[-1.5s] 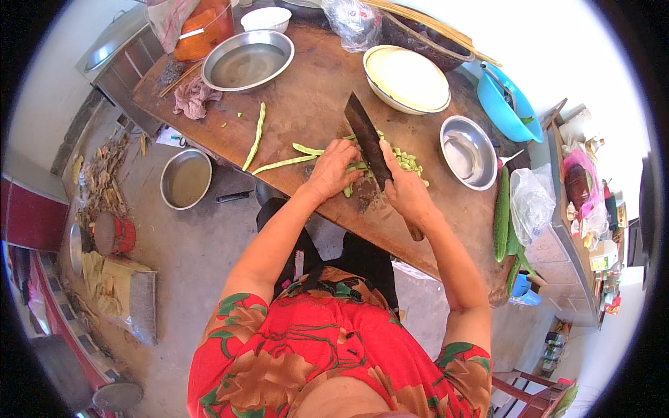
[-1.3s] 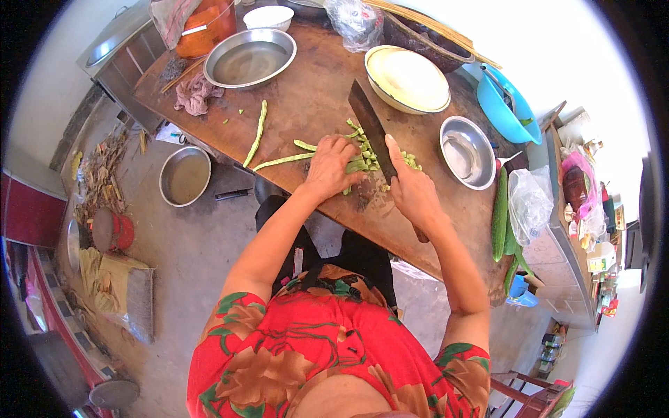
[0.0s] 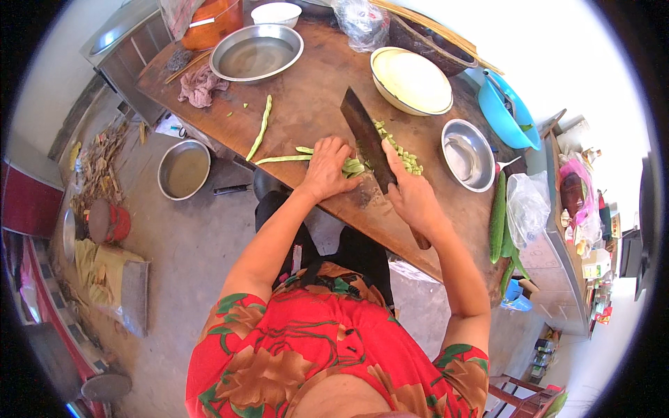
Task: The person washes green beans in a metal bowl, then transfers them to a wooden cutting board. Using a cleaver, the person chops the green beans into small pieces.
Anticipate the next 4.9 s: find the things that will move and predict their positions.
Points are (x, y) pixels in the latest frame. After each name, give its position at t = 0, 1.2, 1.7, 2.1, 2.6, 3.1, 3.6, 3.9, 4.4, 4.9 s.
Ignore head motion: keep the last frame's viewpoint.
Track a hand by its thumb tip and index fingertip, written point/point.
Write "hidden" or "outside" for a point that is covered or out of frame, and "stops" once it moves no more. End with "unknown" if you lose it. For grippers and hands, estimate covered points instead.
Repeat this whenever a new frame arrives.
cleaver with wooden handle: (371, 146) (370, 133) (362, 152) (351, 156) (341, 145) (357, 148) (332, 144) (356, 139) (341, 160) (352, 153)
bunch of green beans: (316, 157) (310, 160) (308, 161) (304, 161) (304, 164) (303, 163) (298, 164) stops
left hand: (357, 177)/(351, 156) (352, 172)/(349, 162) (350, 179)/(341, 163) (343, 181)/(337, 166) (340, 179)/(336, 169) (341, 179)/(337, 164) (336, 177)/(334, 172) (341, 176)/(338, 166) (328, 176)/(329, 166) (334, 172)/(332, 164)
right hand: (394, 187)/(390, 139) (388, 176)/(388, 129) (384, 197)/(381, 150) (382, 202)/(371, 156) (366, 189)/(356, 144) (379, 190)/(375, 142) (355, 192)/(349, 146) (377, 179)/(375, 134) (367, 205)/(359, 156) (373, 190)/(371, 143)

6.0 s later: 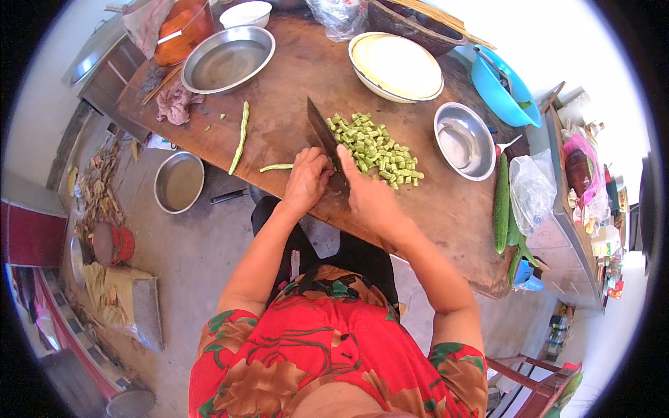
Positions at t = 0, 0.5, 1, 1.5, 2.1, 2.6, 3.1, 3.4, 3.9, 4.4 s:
cleaver with wooden handle: (328, 143) (329, 151) (303, 155) (349, 138) (330, 153) (330, 141) (318, 145) (321, 145) (310, 150) (303, 162)
bunch of green beans: (292, 166) (298, 165) (294, 167) (325, 164) (325, 166) (318, 166) (316, 167) (310, 169) (310, 171) (304, 178)
left hand: (329, 173)/(329, 167) (296, 177)/(288, 156) (286, 173)/(283, 165) (322, 170)/(318, 162) (322, 171)/(318, 167) (322, 174)/(316, 159) (319, 170)/(317, 163) (299, 169)/(296, 162) (307, 173)/(305, 168) (304, 183)/(301, 176)
right hand: (355, 192)/(346, 144) (355, 198)/(350, 146) (329, 201)/(320, 151) (369, 186)/(372, 133) (359, 198)/(348, 147) (358, 187)/(351, 138) (346, 183)/(334, 137) (352, 191)/(346, 139) (341, 186)/(328, 139) (337, 207)/(323, 158)

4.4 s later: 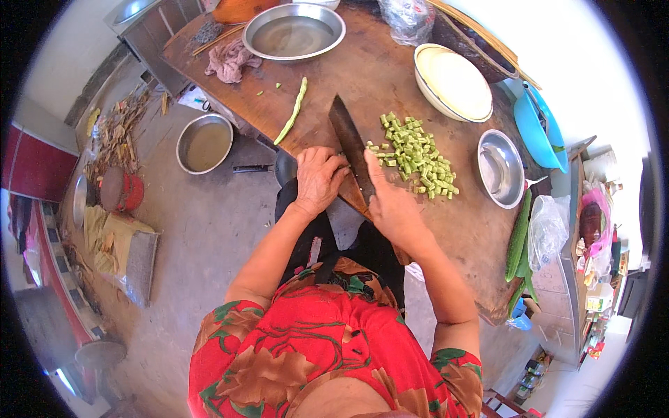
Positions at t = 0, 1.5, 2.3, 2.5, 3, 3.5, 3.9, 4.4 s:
cleaver with wooden handle: (352, 149) (437, 165) (364, 156) (353, 146) (465, 158) (428, 171) (398, 167) (396, 149)
single long green bean: (295, 112) (295, 108) (340, 160) (340, 161) (363, 131) (378, 161) stops
left hand: (345, 170)/(344, 162) (284, 137)/(280, 129) (328, 176)/(329, 165) (325, 174)/(325, 165) (356, 143)/(354, 128) (369, 175)/(371, 162) (369, 177)/(371, 166) (369, 177)/(370, 168)
right hand: (375, 200)/(375, 149) (435, 218)/(464, 186) (395, 204)/(390, 153) (380, 192)/(376, 145) (452, 207)/(489, 180) (430, 225)/(454, 184) (417, 219)/(422, 174) (415, 198)/(415, 153)

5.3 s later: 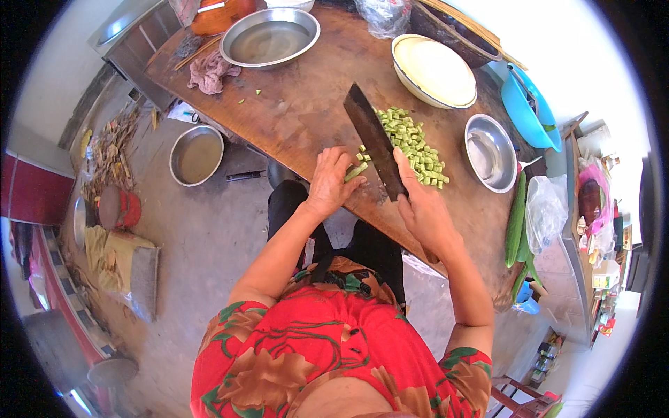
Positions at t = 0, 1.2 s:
cleaver with wooden handle: (377, 146) (354, 163)
left hand: (359, 177)/(356, 164) (344, 179)/(346, 172)
right hand: (404, 199)/(402, 148) (382, 214)/(375, 167)

